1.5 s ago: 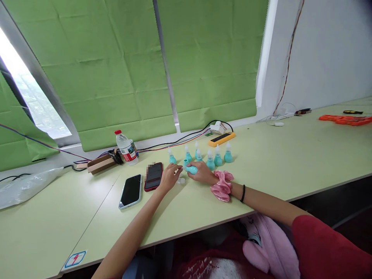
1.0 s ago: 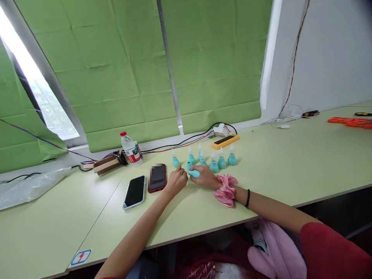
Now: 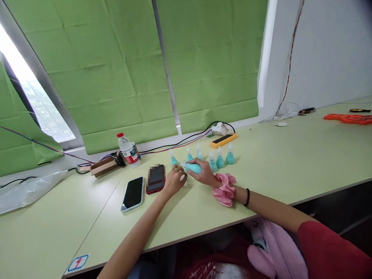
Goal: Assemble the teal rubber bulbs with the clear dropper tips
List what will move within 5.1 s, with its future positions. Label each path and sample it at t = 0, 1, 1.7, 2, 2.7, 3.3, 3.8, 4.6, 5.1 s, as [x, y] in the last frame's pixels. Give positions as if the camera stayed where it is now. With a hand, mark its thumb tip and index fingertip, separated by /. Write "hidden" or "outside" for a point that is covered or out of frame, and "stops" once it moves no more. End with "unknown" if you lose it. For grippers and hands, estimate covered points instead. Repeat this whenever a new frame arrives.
teal rubber bulb: [195, 168] [190, 177] [198, 165] [195, 166] [198, 168] [199, 172] [199, 172] hidden hidden
teal rubber bulb: [201, 163] [201, 163] hidden hidden hidden hidden hidden [194, 179] [197, 183]
clear dropper tip: [185, 165] [182, 178] hidden hidden hidden hidden hidden hidden hidden
clear dropper tip: [200, 155] [200, 155] hidden hidden hidden hidden [200, 151] [187, 175] [188, 172]
left hand: [185, 175]/[187, 176] [184, 167]/[184, 184] [189, 178]/[185, 178] [186, 178]/[187, 177] [187, 180]/[188, 178] [186, 177]/[187, 177] [185, 175]/[186, 175] [185, 169]/[181, 181] [180, 167]/[179, 175]
right hand: [190, 169]/[190, 164] [184, 184]/[188, 179] [192, 164]/[193, 162] [190, 170]/[189, 163] [195, 169]/[196, 166] [200, 159]/[199, 148] [199, 155]/[200, 148] [189, 180]/[186, 172] [187, 176]/[186, 171]

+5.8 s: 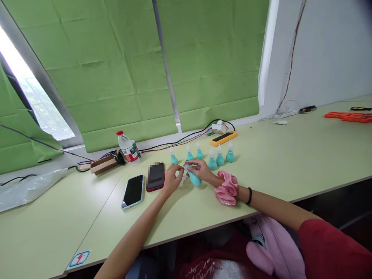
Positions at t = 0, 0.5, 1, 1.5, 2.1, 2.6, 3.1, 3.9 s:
teal rubber bulb: [195, 179] [197, 176] [198, 175] [197, 177] [197, 177] [198, 178] [195, 177] [195, 170]

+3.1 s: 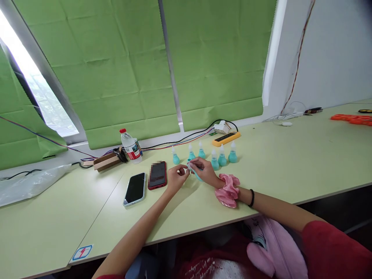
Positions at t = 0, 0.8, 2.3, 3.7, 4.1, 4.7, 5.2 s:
teal rubber bulb: [198, 176] [198, 169] [192, 179] [210, 148] [202, 156] [203, 161] [203, 160]
left hand: [189, 171]/[190, 169] [186, 171]/[186, 173] [188, 168]/[182, 180] [191, 177]/[189, 169] [190, 177]/[190, 173] [190, 177]/[190, 173] [188, 177]/[190, 170]
right hand: [191, 166]/[191, 165] [191, 168]/[189, 165] [188, 183]/[189, 183] [205, 148]/[205, 145] [201, 156]/[197, 151] [204, 160]/[197, 161] [203, 160]/[198, 162]

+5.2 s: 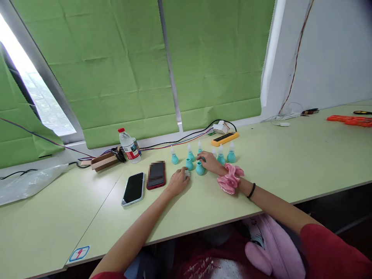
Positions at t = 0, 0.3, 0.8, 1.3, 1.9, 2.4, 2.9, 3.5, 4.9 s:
teal rubber bulb: hidden hidden hidden hidden hidden hidden [198, 168] [195, 177] [195, 171]
clear dropper tip: hidden hidden hidden hidden hidden [205, 150] [191, 162] [187, 174] [189, 169]
left hand: [187, 177]/[188, 169] [189, 177]/[191, 172] [189, 178]/[191, 171] [189, 178]/[191, 171] [189, 178]/[191, 171] [192, 178]/[194, 172] [189, 173]/[190, 172] [185, 164]/[183, 176] [188, 173]/[193, 167]

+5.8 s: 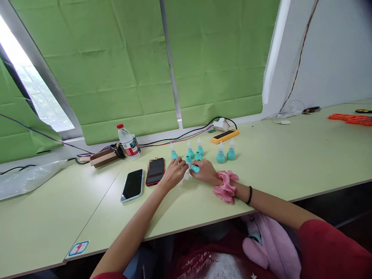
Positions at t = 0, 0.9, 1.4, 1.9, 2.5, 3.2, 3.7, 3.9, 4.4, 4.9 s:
teal rubber bulb: [195, 169] [196, 166] [195, 168] [197, 165] [192, 173] [191, 177] [205, 152] [206, 151] [205, 157] [206, 160]
clear dropper tip: [189, 166] [189, 164] [189, 166] [189, 162] [184, 172] hidden hidden hidden hidden hidden
left hand: [186, 167]/[188, 169] [184, 165]/[185, 168] [189, 167]/[189, 170] [178, 158]/[179, 160] [182, 164]/[184, 166] [186, 165]/[180, 176] [189, 171]/[186, 171] [191, 173]/[190, 167] [192, 174]/[193, 170] [191, 174]/[193, 171]
right hand: [191, 170]/[191, 166] [191, 167]/[191, 166] [190, 170]/[190, 167] [190, 166]/[191, 163] [188, 176]/[189, 173] [185, 180]/[187, 178] [200, 149]/[202, 151] [201, 148]/[205, 151] [201, 155]/[206, 155] [201, 155]/[204, 153]

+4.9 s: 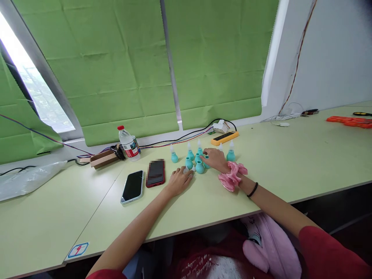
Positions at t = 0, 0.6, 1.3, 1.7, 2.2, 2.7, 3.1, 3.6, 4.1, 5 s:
clear dropper tip: hidden hidden hidden hidden [215, 141] [192, 161] [188, 171] [190, 163] stops
left hand: [191, 175]/[194, 172] [192, 175]/[193, 172] [183, 168]/[188, 168] [185, 168]/[186, 167] [196, 178]/[196, 167] [183, 167]/[186, 165] [187, 165]/[180, 177] [182, 160]/[177, 172] [186, 168]/[188, 168] [188, 169]/[188, 170]
right hand: [201, 156]/[204, 155] [210, 149]/[210, 145] [219, 153]/[213, 139] [216, 155]/[216, 140] [212, 143]/[215, 131] [191, 168]/[191, 154] [190, 175]/[189, 171] [190, 168]/[187, 161] [192, 169]/[194, 164] [191, 169]/[193, 169]

